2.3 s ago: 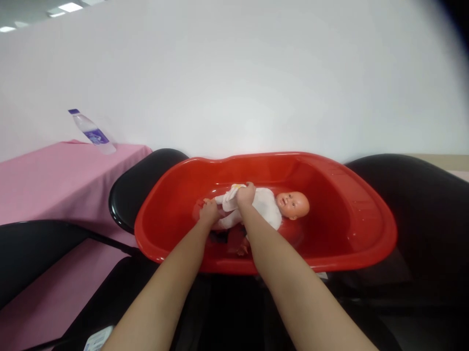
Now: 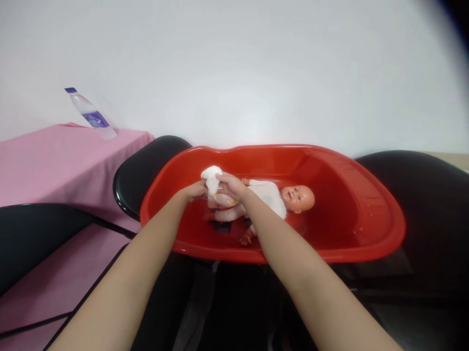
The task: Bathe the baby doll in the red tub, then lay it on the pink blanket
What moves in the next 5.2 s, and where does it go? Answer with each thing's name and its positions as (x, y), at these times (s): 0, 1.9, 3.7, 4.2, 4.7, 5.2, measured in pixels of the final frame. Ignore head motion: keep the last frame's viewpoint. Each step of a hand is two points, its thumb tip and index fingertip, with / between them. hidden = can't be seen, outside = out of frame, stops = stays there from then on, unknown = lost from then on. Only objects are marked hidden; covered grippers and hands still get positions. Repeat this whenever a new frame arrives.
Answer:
white washcloth: (213, 181) (210, 195) (215, 185) stops
left hand: (214, 197)/(221, 188) (206, 173)/(204, 172) (218, 178)/(215, 180) (214, 174)/(215, 179) stops
right hand: (215, 176)/(212, 176) (218, 192)/(215, 182) stops

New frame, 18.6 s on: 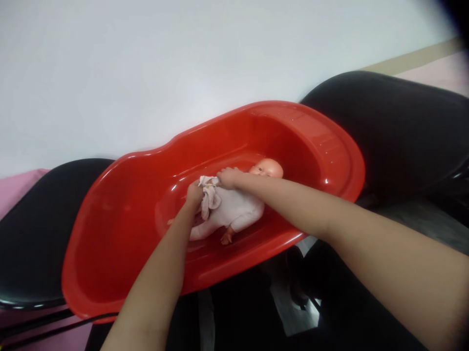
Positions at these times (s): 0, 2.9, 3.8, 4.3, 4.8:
white washcloth: (209, 195) hidden hidden outside (250, 271)

